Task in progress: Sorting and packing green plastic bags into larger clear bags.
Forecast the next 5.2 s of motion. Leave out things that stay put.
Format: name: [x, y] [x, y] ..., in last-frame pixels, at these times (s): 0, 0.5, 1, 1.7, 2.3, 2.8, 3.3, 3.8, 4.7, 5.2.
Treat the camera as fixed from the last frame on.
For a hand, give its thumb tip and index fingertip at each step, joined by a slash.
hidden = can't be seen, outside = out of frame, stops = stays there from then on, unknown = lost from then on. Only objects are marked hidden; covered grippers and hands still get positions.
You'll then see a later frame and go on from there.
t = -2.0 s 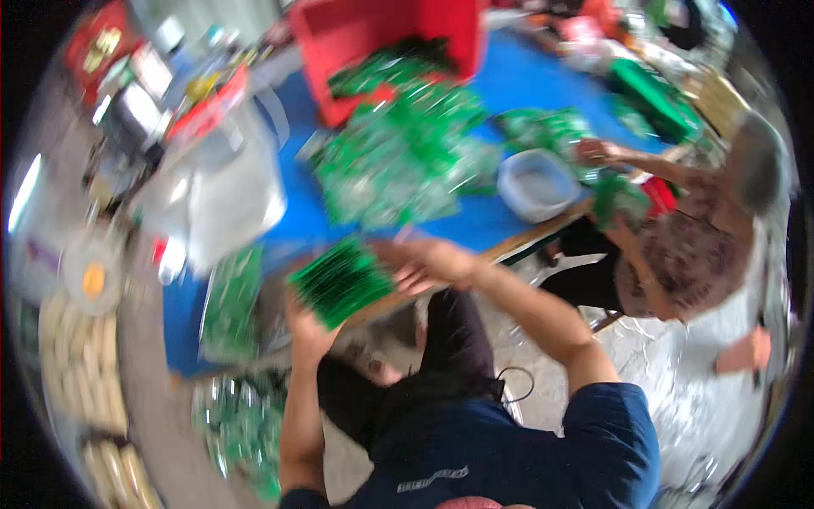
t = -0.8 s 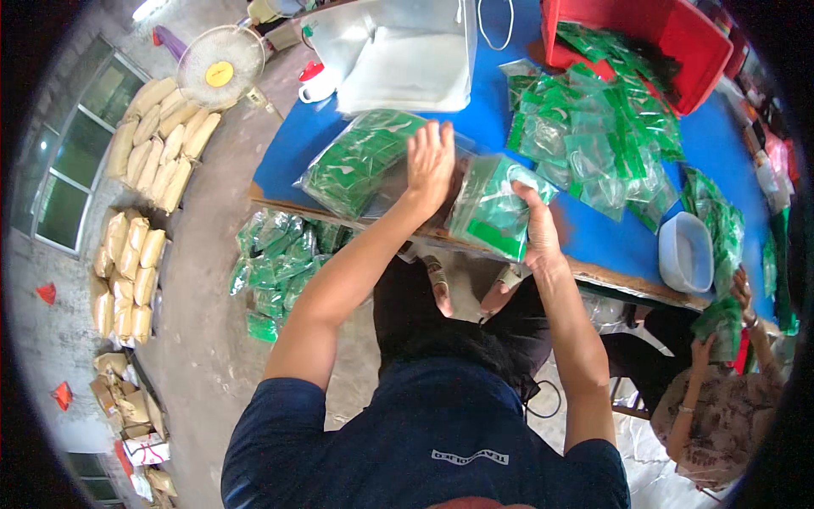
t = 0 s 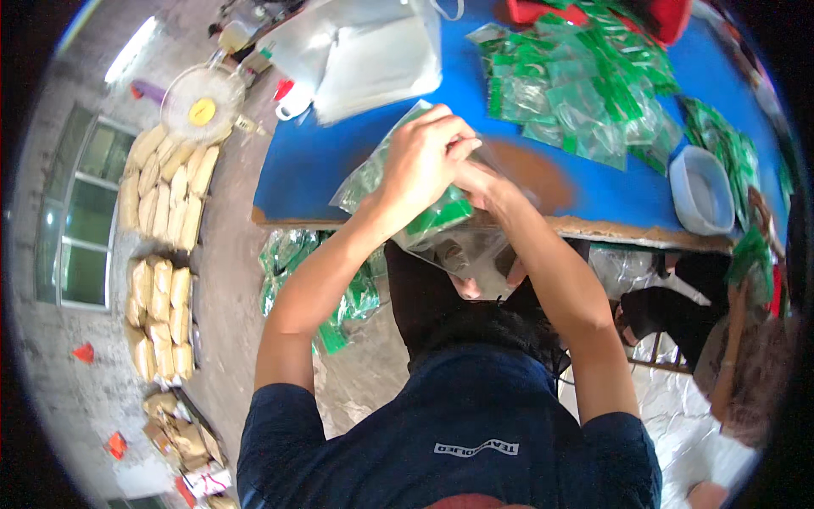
thick stack of green packets: [432, 210] [441, 218] [415, 195] [417, 189] [426, 201] hidden hidden hidden hidden hidden
large clear zip bag with green packets: [413, 191] [422, 188] [426, 184] [426, 187] [446, 188] [461, 195] [469, 187] [476, 186] [476, 190] [483, 195]
left hand: [474, 144]/[468, 137] [482, 142]/[472, 114] [379, 160]/[387, 147] [393, 180]/[396, 144] [407, 185]/[407, 149] [424, 171]/[415, 138] [429, 141]/[426, 126] [435, 142]/[438, 127] [436, 145]/[427, 125] [492, 210]/[495, 150]
right hand: [420, 148]/[414, 149] [490, 155]/[456, 158] [447, 123]/[405, 151] [463, 119]/[402, 146] [444, 158]/[429, 165] [508, 165]/[514, 169] [487, 159]/[496, 165] [500, 135]/[507, 154] [472, 208]/[457, 197] [573, 89]/[599, 65]

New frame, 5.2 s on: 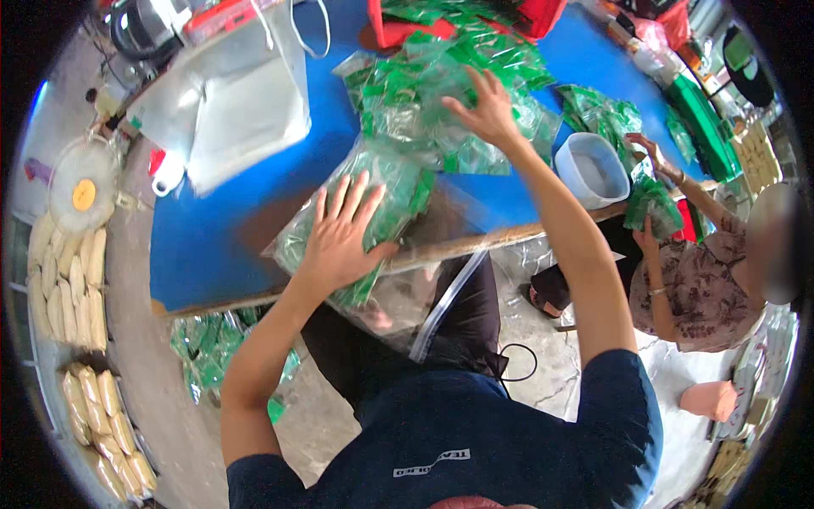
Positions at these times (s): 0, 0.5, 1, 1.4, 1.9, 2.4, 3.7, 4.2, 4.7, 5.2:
large clear zip bag with green packets: [375, 235] [244, 247] [230, 245] stops
fanned bunch of green packets: hidden hidden [389, 245] [336, 275] [354, 269] [356, 280] [326, 301] [400, 319] [340, 293] [359, 278]
loose heap of green packets: [445, 108] [430, 130] stops
small clear packet with green header: hidden hidden [457, 201] [457, 201] [457, 201] [457, 201] [457, 201] [457, 201] [455, 242] hidden
left hand: [387, 246]/[377, 186] [226, 267]/[225, 219] [371, 280]/[392, 280] [356, 286]/[358, 277] [362, 294]/[362, 280] [372, 297]/[375, 284] [338, 326]/[330, 306] [366, 335]/[367, 323] [353, 319]/[339, 298] [368, 296]/[359, 279]
right hand: [447, 103]/[471, 73] [397, 174]/[409, 124] [410, 297]/[392, 257] [386, 275]/[375, 242] [397, 245]/[401, 202] [392, 259]/[374, 242] [381, 268]/[368, 234] [420, 281]/[424, 272] [483, 253]/[465, 224] [383, 229]/[394, 207]

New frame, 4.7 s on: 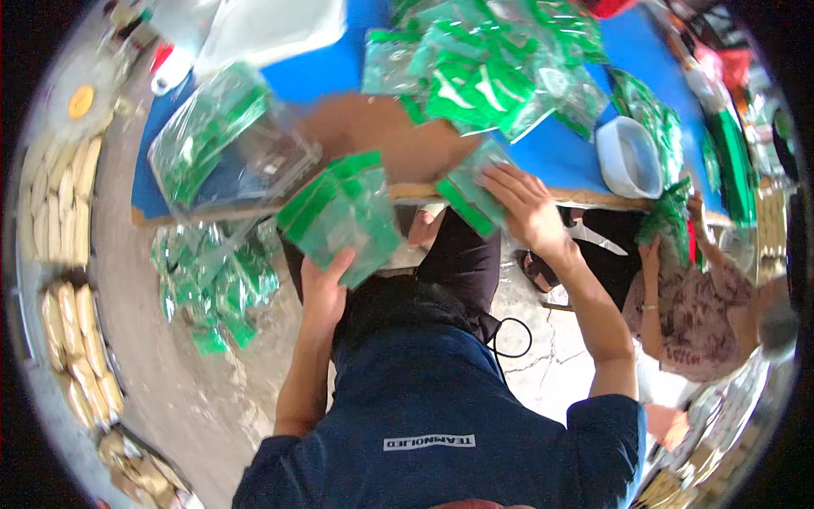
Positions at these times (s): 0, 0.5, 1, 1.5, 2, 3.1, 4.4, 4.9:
fanned bunch of green packets: [340, 219] [364, 206] [368, 214] [375, 191] [382, 226] [359, 215] [354, 211] [339, 218]
left hand: [350, 250]/[337, 224] [371, 226]/[363, 207] [372, 244]/[370, 214] [370, 221]/[370, 196] [368, 260]/[376, 225] [362, 240]/[365, 215] [361, 245]/[359, 216] [342, 253]/[345, 222]
right hand: [503, 207]/[493, 172] [404, 155]/[421, 135] [457, 124]/[455, 93] [453, 160]/[452, 154] [514, 123]/[527, 116] [486, 139]/[524, 99] [400, 170]/[398, 159] [417, 106]/[438, 66]

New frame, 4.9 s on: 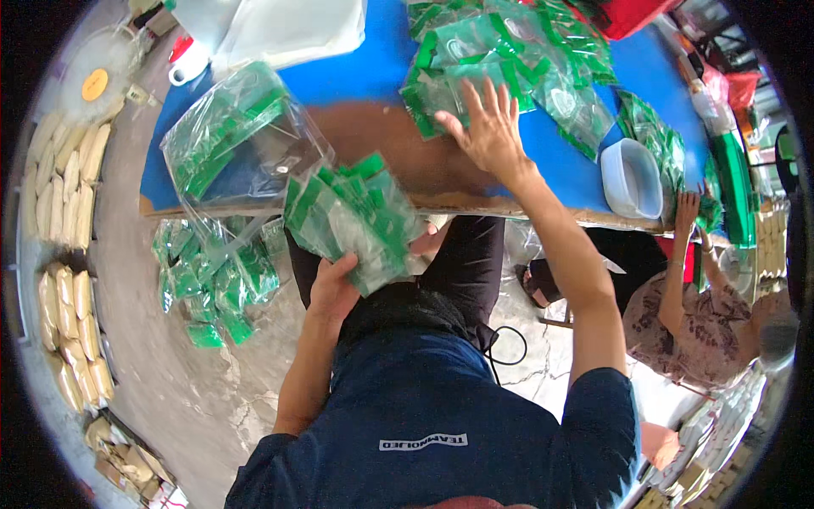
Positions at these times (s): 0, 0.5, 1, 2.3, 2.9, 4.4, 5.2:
fanned bunch of green packets: [352, 221] [357, 229] [354, 237] [350, 218] [350, 225] [339, 224] [333, 219]
left hand: [353, 257]/[356, 227] [358, 262]/[365, 230] [353, 278]/[363, 241] [367, 244]/[362, 212] [352, 256]/[369, 229] [335, 257]/[345, 230] [326, 257]/[339, 237]
right hand: [438, 120]/[461, 83] [452, 158]/[469, 121] [436, 195]/[457, 145] [407, 195]/[423, 168] [423, 222]/[440, 167] [415, 215]/[423, 177] [428, 146]/[431, 145]

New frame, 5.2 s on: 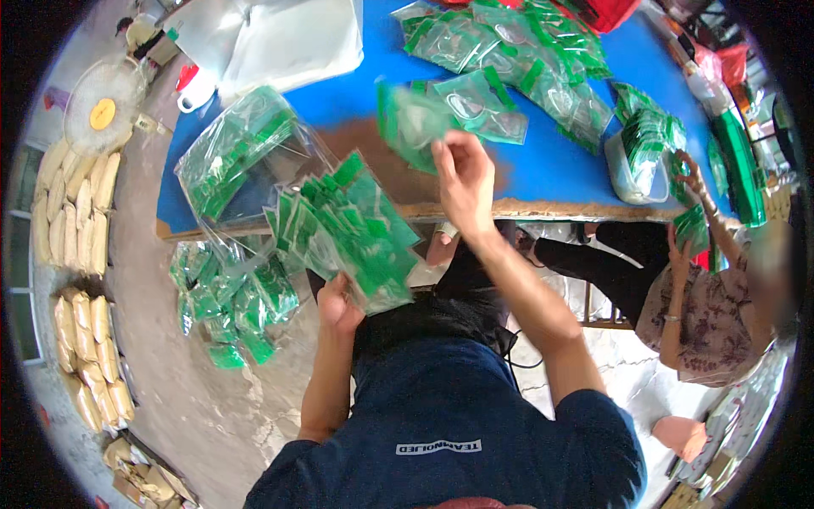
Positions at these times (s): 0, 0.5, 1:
fanned bunch of green packets: [346, 233] [333, 232] [332, 248]
left hand: [341, 270]/[352, 250] [321, 261]/[337, 245] [325, 281]/[338, 263]
right hand: [429, 154]/[432, 153] [405, 203]/[424, 154] [426, 168]/[449, 136]

